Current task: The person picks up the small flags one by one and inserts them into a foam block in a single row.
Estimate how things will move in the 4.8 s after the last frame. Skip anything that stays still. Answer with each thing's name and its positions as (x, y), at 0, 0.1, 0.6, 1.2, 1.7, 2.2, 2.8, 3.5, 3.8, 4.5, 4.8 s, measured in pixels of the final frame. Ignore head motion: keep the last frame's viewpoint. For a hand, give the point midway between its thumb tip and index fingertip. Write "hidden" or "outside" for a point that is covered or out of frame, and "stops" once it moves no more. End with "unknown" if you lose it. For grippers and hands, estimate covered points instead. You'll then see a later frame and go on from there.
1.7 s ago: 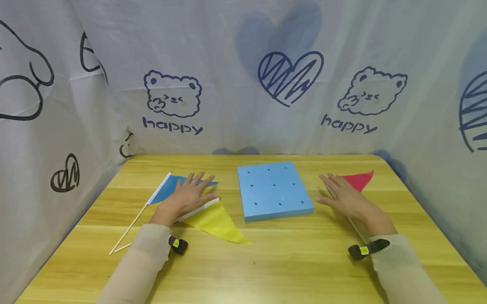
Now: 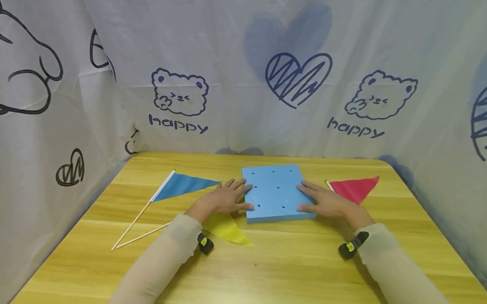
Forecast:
blue foam block with holes: (279, 193) (279, 193) (281, 198) (283, 207) (284, 215) (285, 222) stops

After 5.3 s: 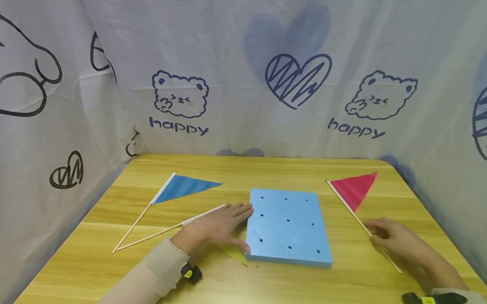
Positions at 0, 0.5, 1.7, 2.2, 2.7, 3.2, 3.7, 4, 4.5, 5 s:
red triangular flag: (353, 191) (359, 189) (357, 181) (366, 177) (371, 172) (375, 166) (376, 158) (366, 154) (365, 145) (359, 136)
right hand: (356, 226) (361, 225) (363, 216) (362, 212) (362, 208) (363, 205) (357, 200) (349, 196) (341, 186) (329, 177)

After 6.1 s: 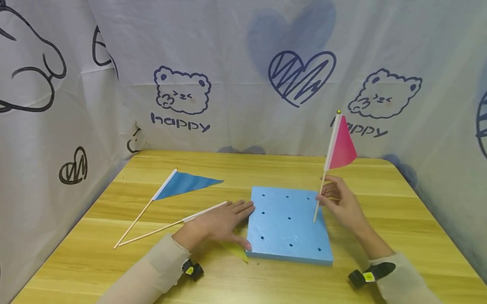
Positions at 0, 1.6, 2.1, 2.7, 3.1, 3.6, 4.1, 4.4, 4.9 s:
right hand: (313, 187) (315, 190) (317, 194) (319, 202) (310, 213) (299, 236) unknown

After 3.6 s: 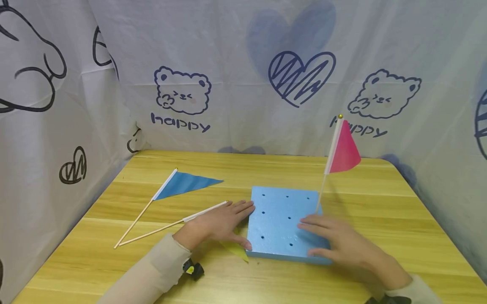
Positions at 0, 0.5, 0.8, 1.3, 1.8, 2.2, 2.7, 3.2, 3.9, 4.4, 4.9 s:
yellow triangular flag: (234, 249) (234, 249) (234, 249) (234, 249) (234, 249) (234, 249) (234, 249) (234, 249) (220, 224) (217, 218) (220, 198)

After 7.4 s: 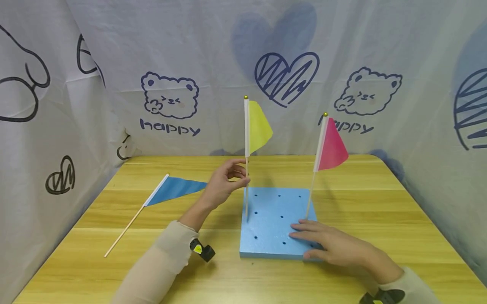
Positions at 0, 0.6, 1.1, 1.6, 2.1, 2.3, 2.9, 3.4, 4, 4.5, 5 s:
yellow triangular flag: (257, 128) (276, 130) (286, 134) (295, 139) (301, 143) stops
left hand: (247, 170) (267, 170) (276, 174) (280, 179) (282, 182) (283, 183) (281, 184) (281, 184) (266, 182) (246, 180) (226, 183)

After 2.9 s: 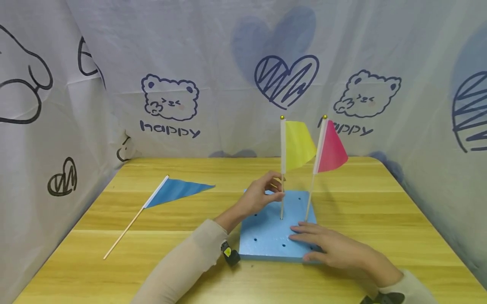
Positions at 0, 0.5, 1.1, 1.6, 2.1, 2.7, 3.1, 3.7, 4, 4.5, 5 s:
left hand: (281, 186) (281, 186) (265, 184) (246, 182) (226, 185) (199, 189) (184, 188) (163, 196) (156, 200) (152, 204) (149, 204)

